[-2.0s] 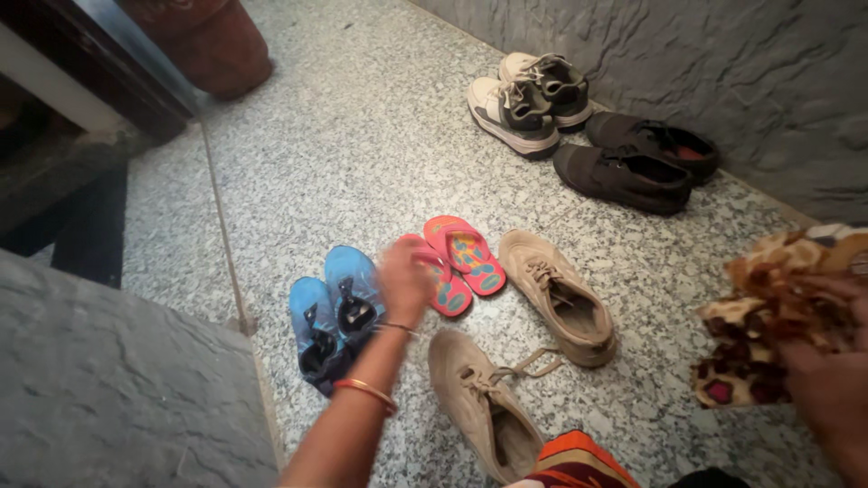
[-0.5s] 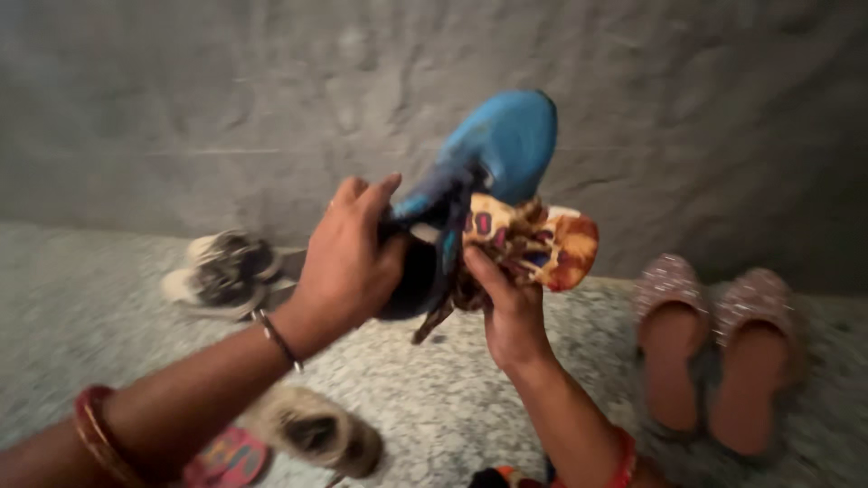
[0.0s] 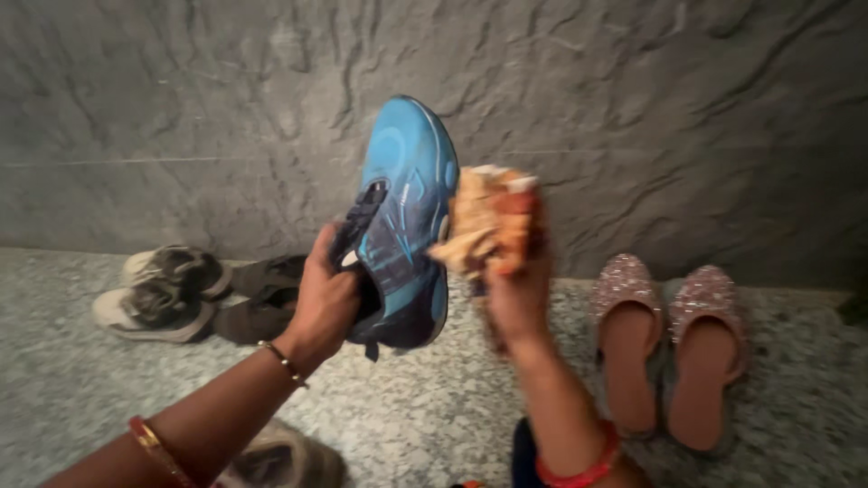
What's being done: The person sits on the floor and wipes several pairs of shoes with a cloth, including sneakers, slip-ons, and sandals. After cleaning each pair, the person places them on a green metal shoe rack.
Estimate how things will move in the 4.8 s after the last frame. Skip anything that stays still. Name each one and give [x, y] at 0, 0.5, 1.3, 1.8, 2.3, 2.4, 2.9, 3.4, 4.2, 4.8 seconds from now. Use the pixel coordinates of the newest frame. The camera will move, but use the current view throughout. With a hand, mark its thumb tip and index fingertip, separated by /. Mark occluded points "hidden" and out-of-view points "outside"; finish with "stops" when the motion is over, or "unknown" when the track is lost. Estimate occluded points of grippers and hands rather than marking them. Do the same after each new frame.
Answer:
blue sneaker: [404, 224] [422, 256] [348, 262] [372, 285] [357, 310] [361, 301] [292, 211] [366, 228] [317, 270] [301, 223]
orange patterned cloth: [491, 224] [506, 202] [415, 243] [364, 266] [368, 264] [477, 218] [300, 361] [460, 262] [419, 326] [331, 305]
left hand: [367, 271]/[365, 220] [382, 283]/[384, 227] [321, 297]/[311, 240] [315, 304]/[328, 268] [312, 304]/[325, 275] [302, 308]/[320, 279] [242, 270]/[243, 237] [311, 260]/[293, 213] [320, 270]/[321, 258] [298, 237]/[297, 225]
right hand: [501, 244]/[512, 202] [474, 224]/[487, 200] [430, 258]/[431, 225] [394, 260]/[406, 239] [395, 278]/[396, 260] [462, 231]/[464, 217] [328, 357]/[327, 311] [408, 277]/[438, 243] [420, 290]/[422, 267] [320, 342]/[324, 310]

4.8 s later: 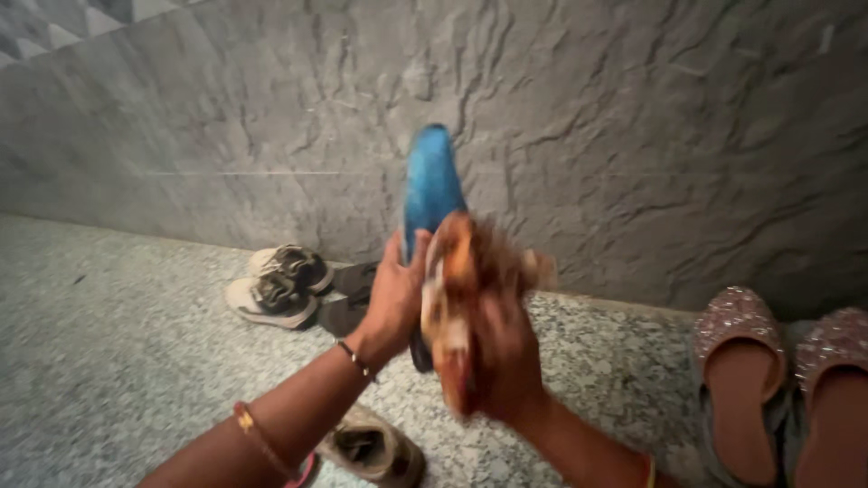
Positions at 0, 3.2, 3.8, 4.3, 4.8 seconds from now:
blue sneaker: [433, 224] [543, 316] [533, 328] [530, 315] [520, 394]
blue sneaker: hidden [163, 442] [385, 236] [401, 293] [415, 273]
orange patterned cloth: [468, 301] [619, 378] [588, 319] [589, 317] [553, 269]
left hand: [433, 236]/[425, 225] [141, 487]/[158, 478] [359, 236]/[360, 246] [386, 300]/[377, 296] [410, 296]/[382, 275]
right hand: [455, 334]/[461, 304] [577, 312]/[581, 300] [562, 318]/[583, 307] [562, 308]/[577, 296] [518, 297]/[556, 266]

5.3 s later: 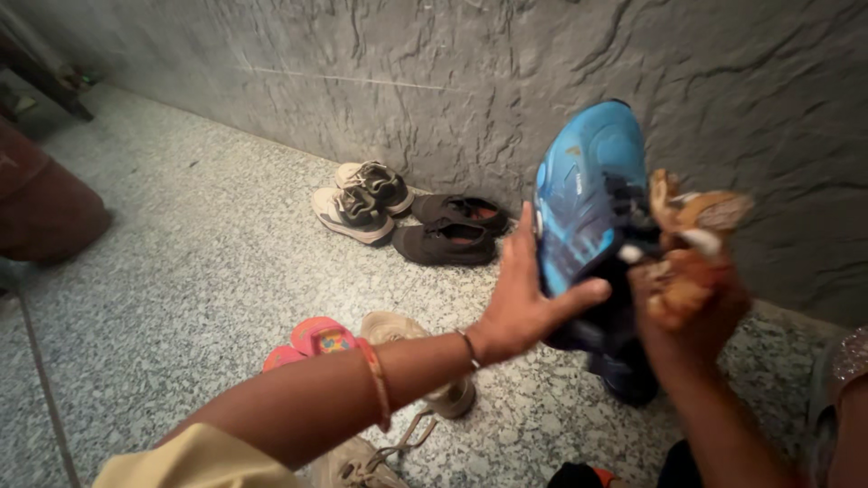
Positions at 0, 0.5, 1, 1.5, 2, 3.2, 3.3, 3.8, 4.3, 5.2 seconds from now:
blue sneaker: [594, 224] [542, 226] [518, 241] [516, 256] [526, 274] [527, 240] [532, 204] [538, 231] [507, 223] [516, 241]
orange patterned cloth: [689, 255] [639, 252] [565, 157] [574, 159] [590, 170] [592, 224] [562, 276] [596, 226] [642, 185] [664, 180]
left hand: [587, 283]/[517, 209] [529, 207]/[556, 218] [501, 163]/[532, 177] [502, 171]/[513, 195] [538, 193]/[528, 182] [541, 254]/[493, 210] [534, 232]/[485, 184] [522, 246]/[516, 201] [479, 218]/[483, 234] [463, 185]/[528, 212]
right hand: [645, 269]/[681, 245] [618, 264]/[641, 228] [540, 192]/[539, 166] [550, 176]/[596, 137] [564, 214]/[583, 181] [550, 264]/[572, 240] [528, 300]/[543, 276] [546, 273]/[562, 243] [586, 221]/[603, 187] [675, 184]/[666, 188]

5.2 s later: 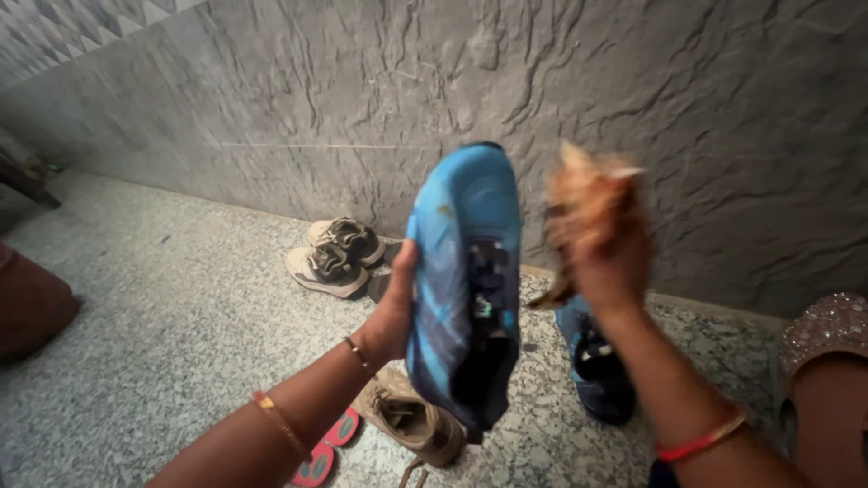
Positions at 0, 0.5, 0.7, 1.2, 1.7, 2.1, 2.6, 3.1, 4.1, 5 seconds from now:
blue sneaker: [465, 285] [454, 281] [461, 266] [509, 261] [509, 308] [470, 261] [531, 227] [525, 200] [535, 258] [505, 229]
orange patterned cloth: [590, 210] [588, 252] [554, 285] [605, 304] [622, 268] [504, 327] [598, 324] [535, 331] [481, 361] [464, 338]
left hand: [406, 242]/[474, 255] [389, 236]/[464, 243] [405, 229]/[471, 237] [524, 310]/[510, 211] [499, 265]/[486, 255] [475, 276]/[462, 278] [543, 326]/[524, 267] [454, 258]/[500, 257] [497, 286]/[485, 248] [461, 262]/[471, 266]
right hand: [598, 213]/[595, 216] [549, 261]/[566, 236] [494, 309]/[510, 272] [518, 263]/[533, 234] [589, 274]/[599, 258] [474, 387]/[487, 327] [513, 309]/[529, 286] [486, 352]/[481, 344] [448, 377]/[445, 343] [448, 374]/[444, 342]

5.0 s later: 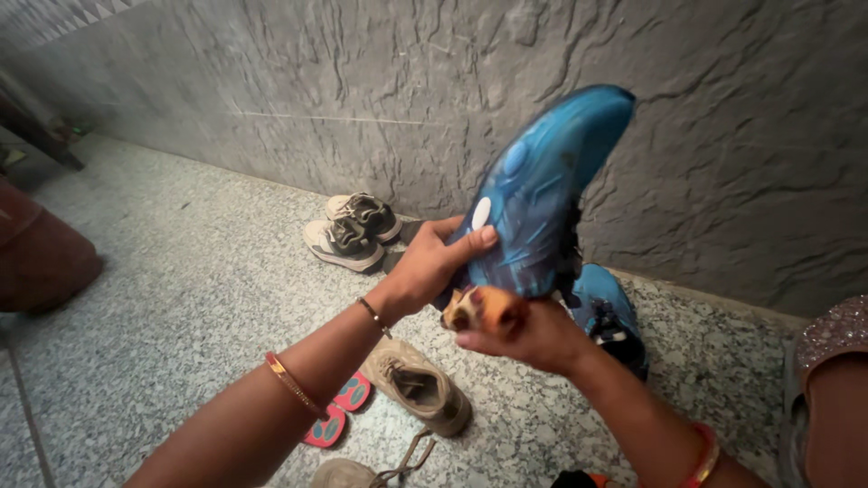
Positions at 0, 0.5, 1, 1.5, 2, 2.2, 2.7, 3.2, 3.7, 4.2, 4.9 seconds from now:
blue sneaker: [610, 323] [610, 323] [610, 323] [610, 323] [610, 323] [610, 323] [610, 323] [610, 323] [610, 323] [602, 326] [594, 330]
blue sneaker: [536, 203] [574, 201] [583, 227] [466, 183] [517, 228] [471, 179] [522, 223] [535, 230] [489, 236] [443, 271] [465, 346]
orange patterned cloth: [484, 312] [500, 322] [518, 334] [541, 316] [514, 310] [524, 321] [527, 325] [525, 345] [527, 393] [582, 326] [629, 342]
left hand: [488, 234]/[496, 240] [514, 233]/[522, 245] [530, 255]/[517, 229] [461, 250]/[404, 178] [501, 279]/[474, 214] [463, 256]/[423, 194] [497, 281]/[472, 231] [492, 307]/[477, 224] [468, 257]/[474, 249] [456, 297]/[463, 292] [462, 318]/[437, 291]
right hand: [467, 345]/[463, 315] [488, 334]/[494, 298] [525, 308]/[505, 298] [563, 278]/[538, 275] [556, 262]/[533, 257] [555, 277]/[535, 273] [557, 280]/[532, 274] [527, 284]/[504, 291] [500, 319]/[505, 337] [578, 262]/[589, 271] [617, 324]/[631, 302]

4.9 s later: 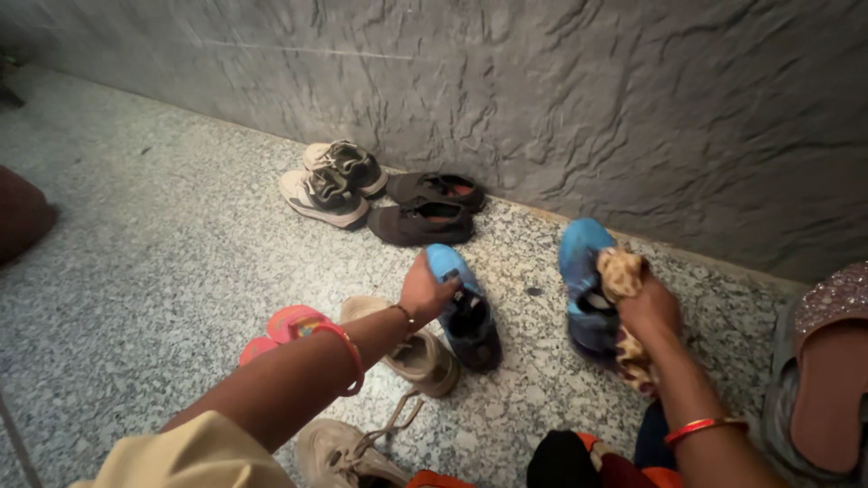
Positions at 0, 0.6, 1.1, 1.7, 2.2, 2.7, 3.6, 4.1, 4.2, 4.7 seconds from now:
blue sneaker: [590, 291] [519, 219] [520, 227] [495, 192] [500, 155] [578, 190] [585, 239] [587, 208] [582, 202] [456, 119]
blue sneaker: [462, 306] [470, 340] stops
orange patterned cloth: [625, 305] [587, 194] [629, 226] [565, 252] [560, 262] [594, 300] [514, 375] [517, 324] [518, 315] [618, 265]
left hand: [458, 277]/[432, 248] [486, 187]/[549, 218] [510, 222]/[539, 238] [487, 182]/[535, 212] [491, 179]/[506, 189] [567, 234]/[536, 154] [574, 261]/[542, 181] [565, 236]/[529, 155] [568, 237]/[532, 149] [469, 164]/[413, 116]
right hand: [615, 287]/[631, 265] [531, 280]/[583, 204] [589, 227]/[600, 211] [558, 278]/[557, 263] [523, 304]/[510, 287] [484, 320]/[504, 274] [476, 344]/[475, 292] [477, 320]/[486, 280] [482, 320]/[491, 292] [562, 280]/[591, 248]

